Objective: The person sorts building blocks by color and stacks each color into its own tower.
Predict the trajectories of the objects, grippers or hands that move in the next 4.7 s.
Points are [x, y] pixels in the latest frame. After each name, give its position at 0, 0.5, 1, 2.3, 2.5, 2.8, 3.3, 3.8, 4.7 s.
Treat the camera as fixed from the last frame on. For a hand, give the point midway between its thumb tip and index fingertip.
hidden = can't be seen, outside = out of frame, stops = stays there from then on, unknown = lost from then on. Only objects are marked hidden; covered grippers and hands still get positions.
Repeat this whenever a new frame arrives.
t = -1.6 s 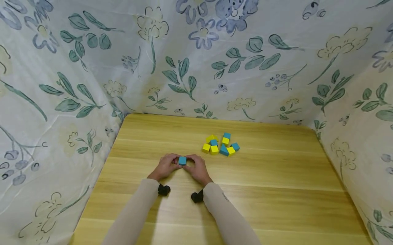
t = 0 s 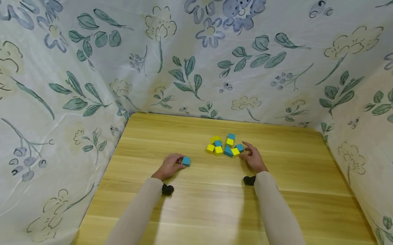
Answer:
blue cube block: [240, 148] [241, 146] [243, 148] [221, 153] [211, 156] [202, 159] [195, 160] stops
right hand: [245, 148] [246, 147] [246, 149] [225, 155] [215, 158] [205, 161] [199, 162] stops

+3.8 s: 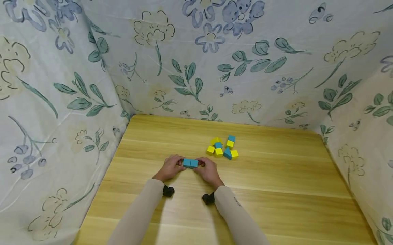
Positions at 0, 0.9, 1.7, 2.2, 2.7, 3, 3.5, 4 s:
right hand: [198, 165] [198, 167] [223, 155] [223, 148] stops

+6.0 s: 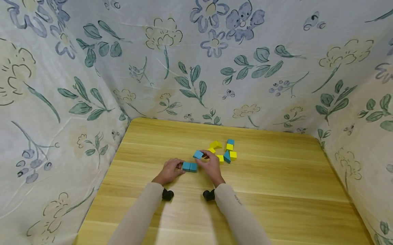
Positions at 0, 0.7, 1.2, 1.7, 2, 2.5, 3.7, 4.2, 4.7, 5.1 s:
blue cube block: [198, 155] [187, 162] stops
right hand: [200, 156] [189, 163] [189, 165] [189, 165] [189, 165] [189, 164] [232, 144] [235, 143] stops

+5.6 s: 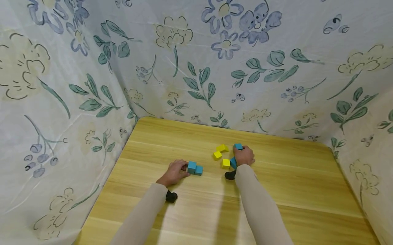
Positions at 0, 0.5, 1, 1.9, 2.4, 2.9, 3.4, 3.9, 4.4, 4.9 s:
blue cube block: [238, 147] [238, 146] [237, 146] [215, 161] [205, 166] [200, 167] stops
right hand: [242, 148] [240, 146] [240, 146] [218, 161] [207, 167] [203, 169] [202, 169] [201, 169] [203, 169] [221, 168]

